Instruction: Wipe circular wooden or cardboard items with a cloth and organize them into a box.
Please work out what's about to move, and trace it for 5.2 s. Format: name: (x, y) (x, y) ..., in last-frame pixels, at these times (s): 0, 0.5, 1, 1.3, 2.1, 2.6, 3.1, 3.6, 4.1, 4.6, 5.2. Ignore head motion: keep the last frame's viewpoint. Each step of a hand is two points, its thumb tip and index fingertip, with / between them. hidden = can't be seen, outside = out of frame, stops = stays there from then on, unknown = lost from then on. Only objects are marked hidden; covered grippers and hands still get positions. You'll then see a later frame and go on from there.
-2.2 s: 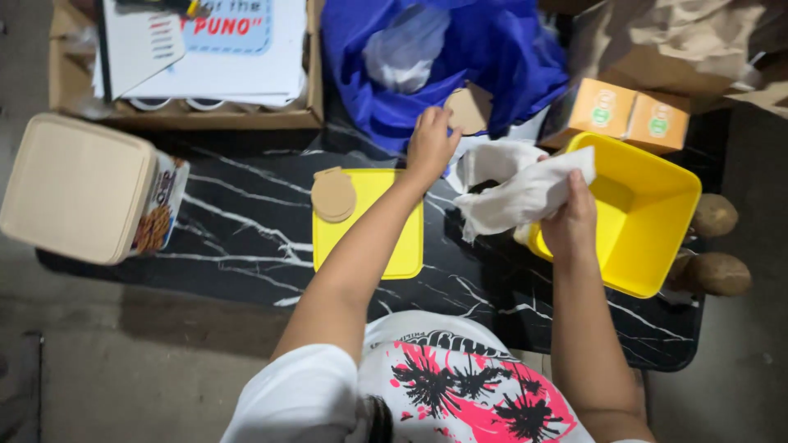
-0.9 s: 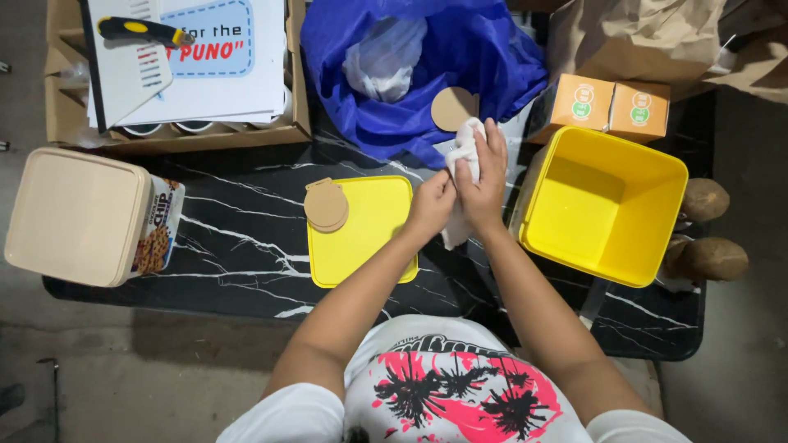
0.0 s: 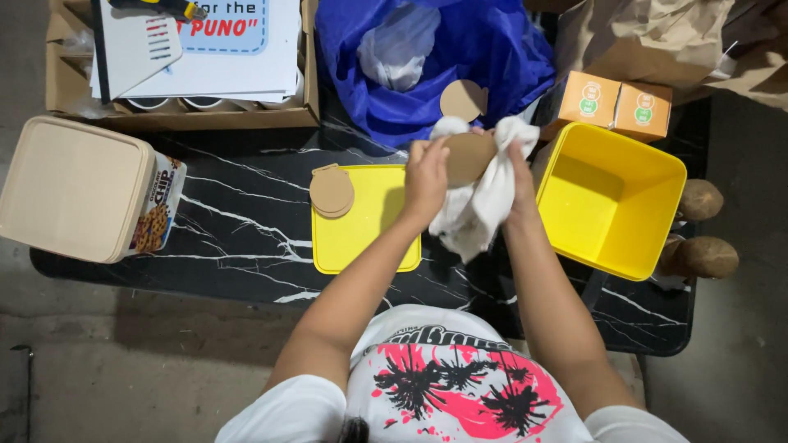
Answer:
white cloth: (484, 197) (492, 199) (495, 167) (492, 187) (500, 185) (493, 187) (483, 177) (496, 132) (491, 126) (486, 156) (486, 148)
round brown disc with tab: (468, 158) (489, 157) (495, 177) (465, 155) (333, 187) (319, 185) (329, 175) stops
round brown disc with tab: (463, 100) (463, 100) (463, 100) (463, 100) (463, 100) (463, 100) (464, 94) (467, 109) (470, 126) (473, 145) (471, 134)
left hand: (447, 152)/(449, 138) (477, 169)/(479, 145) (485, 193)/(489, 183) (437, 151)/(440, 148) (326, 200)/(329, 201) (317, 183)/(310, 194) (464, 107)/(450, 74) (465, 140)/(463, 131) (466, 160)/(459, 154) (463, 159)/(460, 149) (462, 141)/(456, 129)
right hand: (524, 141)/(495, 136) (515, 138)/(504, 137) (530, 137)/(517, 138) (512, 146)/(496, 124) (549, 129)/(528, 130) (537, 142)/(517, 128) (493, 155)/(496, 140) (510, 133)/(479, 131) (512, 119)/(494, 124) (523, 127)/(496, 124) (513, 142)/(483, 129)

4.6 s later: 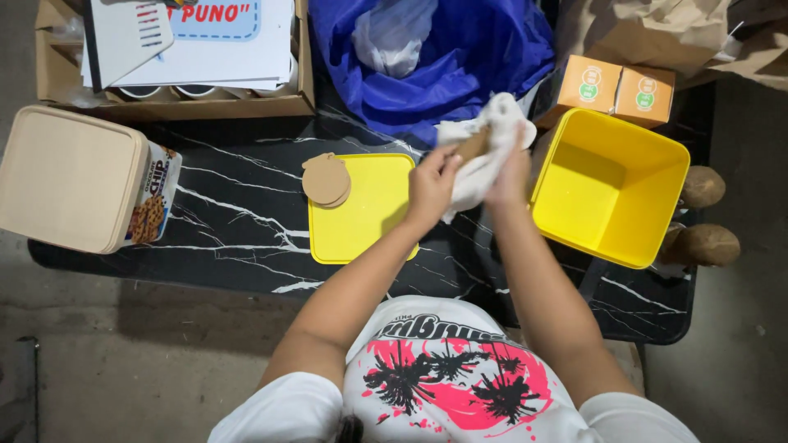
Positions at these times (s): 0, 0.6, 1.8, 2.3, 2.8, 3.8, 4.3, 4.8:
white cloth: (485, 158) (485, 151) (472, 190) (479, 182) stops
round brown disc with tab: (473, 145) (471, 135) (331, 183) hidden hidden hidden hidden hidden
yellow square lid: (362, 208) (362, 208) (362, 208) (362, 208) (362, 208) (362, 208) (351, 224) (341, 208)
blue fabric bag: (431, 62) (431, 62) (431, 62) (431, 62) (431, 62) (431, 62) (431, 62) (415, 23)
left hand: (462, 160)/(460, 149) (461, 142)/(456, 129) (321, 158)/(320, 156) (349, 191)/(325, 153) (367, 212)/(343, 176) (358, 190)/(349, 177) (348, 176)/(339, 165) (363, 96)/(352, 84)
right hand: (524, 128)/(496, 124) (514, 144)/(483, 130) (464, 165)/(486, 157) (403, 182)/(407, 168) (348, 200)/(339, 186) (366, 209)/(354, 182) (403, 214)/(405, 208) (391, 118)/(398, 116)

